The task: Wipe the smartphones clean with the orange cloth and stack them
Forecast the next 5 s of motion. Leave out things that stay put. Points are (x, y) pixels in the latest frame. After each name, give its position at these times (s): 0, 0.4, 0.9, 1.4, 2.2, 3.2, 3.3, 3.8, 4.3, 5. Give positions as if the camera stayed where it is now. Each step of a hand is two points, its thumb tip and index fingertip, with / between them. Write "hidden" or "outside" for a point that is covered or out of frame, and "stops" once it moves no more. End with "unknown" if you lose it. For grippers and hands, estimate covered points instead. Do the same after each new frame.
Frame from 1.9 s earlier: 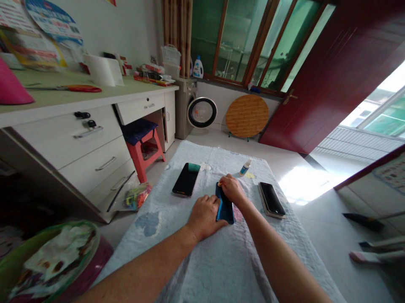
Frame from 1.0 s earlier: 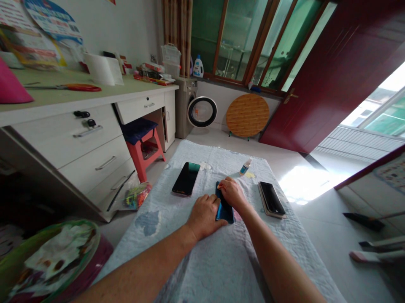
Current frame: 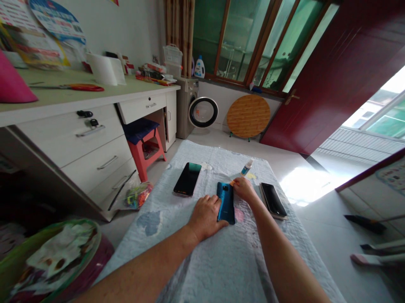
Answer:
orange cloth: (233, 183) (227, 181) hidden hidden hidden hidden hidden hidden hidden (236, 212)
left hand: (230, 225)/(223, 204) (228, 224)/(223, 205) (228, 224)/(223, 205) (226, 222)/(219, 191) (223, 219)/(215, 184) (228, 223)/(223, 199) stops
right hand: (235, 184)/(232, 186) (229, 181)/(226, 184) (220, 181)/(217, 183) (216, 190)/(215, 195) (220, 209)/(215, 214) (225, 179)/(222, 181) (225, 180)/(222, 181) (224, 179)/(221, 181) (233, 182)/(232, 185) (236, 208)/(235, 214)

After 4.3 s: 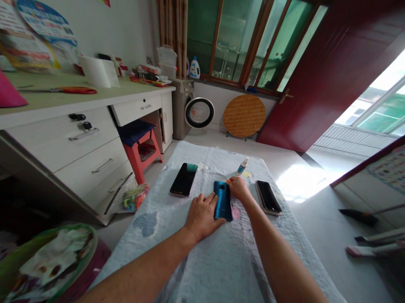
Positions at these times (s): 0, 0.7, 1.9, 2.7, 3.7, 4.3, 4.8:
orange cloth: hidden (233, 210) hidden hidden hidden (221, 189) (223, 215)
left hand: (226, 220)/(219, 196) (226, 220)/(219, 198) (225, 221)/(220, 198) (226, 221)/(219, 199) (221, 217)/(213, 184) stops
right hand: (229, 180)/(228, 184) (232, 206)/(231, 212) (220, 188)/(216, 190) (217, 181)/(215, 185) (218, 215)/(211, 219) (222, 189)/(219, 192) (224, 216)/(220, 221)

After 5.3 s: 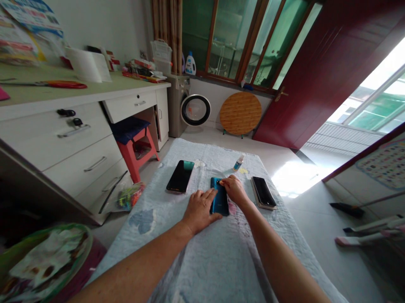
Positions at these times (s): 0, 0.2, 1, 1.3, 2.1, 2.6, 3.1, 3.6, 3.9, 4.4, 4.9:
orange cloth: (221, 183) (224, 183) (226, 198) (226, 186) (226, 215) (227, 216) (227, 216) (219, 200) (216, 211) (221, 213) hidden
left hand: (222, 216)/(218, 190) (223, 216)/(218, 195) (222, 216)/(218, 195) (218, 207)/(218, 196) (213, 204)/(218, 196) stops
right hand: (223, 182)/(220, 185) (223, 182)/(221, 184) (226, 196)/(225, 200) (227, 185)/(226, 187) (230, 217)/(224, 221) (214, 216)/(212, 220) (232, 218)/(226, 223) (220, 200)/(216, 203) (218, 214)/(214, 216) (223, 213)/(221, 218) (212, 210)/(210, 212)

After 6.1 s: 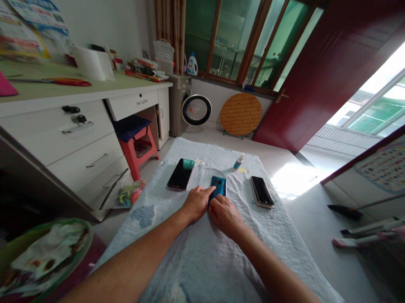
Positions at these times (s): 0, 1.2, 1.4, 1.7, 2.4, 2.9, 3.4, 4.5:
left hand: (210, 198)/(216, 188) (215, 210)/(214, 185) (215, 210)/(214, 181) (215, 210)/(212, 180) (215, 211)/(212, 180) (214, 208)/(211, 180) (216, 208)/(214, 196) (220, 211)/(216, 204)
right hand: (212, 206)/(212, 210) (215, 188)/(216, 191) (212, 194)/(212, 199) (211, 206)/(209, 210) (211, 191)/(208, 194) (211, 207)/(208, 210) (212, 190)/(210, 195) (218, 175)/(219, 179)

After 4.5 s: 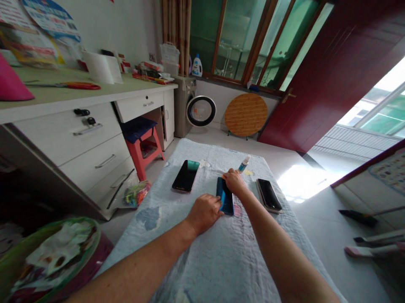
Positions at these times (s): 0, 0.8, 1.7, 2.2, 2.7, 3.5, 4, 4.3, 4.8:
orange cloth: hidden (230, 184) (227, 191) (221, 183) (219, 186) (223, 191) (221, 207) (225, 204) (241, 195)
left hand: (225, 215)/(221, 208) (225, 214)/(221, 209) (225, 214)/(220, 210) (225, 214)/(220, 211) (226, 214)/(221, 210) (224, 213)/(223, 204) (221, 210)/(222, 195) (225, 214)/(223, 200) (224, 215)/(222, 199)
right hand: (223, 177)/(224, 181) (231, 187)/(228, 189) (228, 191)/(226, 198) (223, 186)/(220, 185) (219, 190)/(216, 191) (225, 196)/(220, 195) (222, 212)/(216, 215) (227, 206)/(221, 208) (242, 197)/(238, 193)

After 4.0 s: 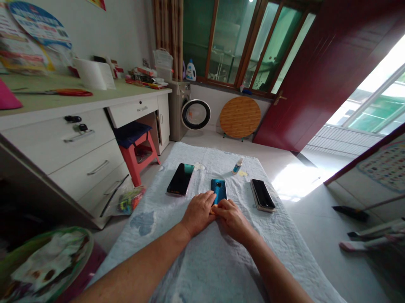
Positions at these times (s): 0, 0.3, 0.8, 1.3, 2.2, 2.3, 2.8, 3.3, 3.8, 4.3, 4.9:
orange cloth: (215, 208) (219, 205) (235, 195) (239, 195) (244, 201) stops
left hand: (216, 211)/(217, 196) (220, 215)/(218, 201) (219, 216)/(217, 200) (219, 216)/(216, 199) (221, 215)/(216, 203) (222, 215)/(216, 203) (223, 214)/(217, 207) (227, 217)/(223, 207) (216, 207)/(217, 201) (213, 207)/(213, 205) (210, 205)/(215, 197)
right hand: (216, 214)/(211, 216) (222, 208)/(215, 210) (237, 198)/(233, 194) (239, 196)/(237, 196) (224, 206)/(223, 201) (224, 206)/(223, 201) (225, 203)/(228, 191) (227, 201)/(227, 190) (221, 208)/(213, 200) (216, 209)/(210, 203) (215, 208)/(220, 194)

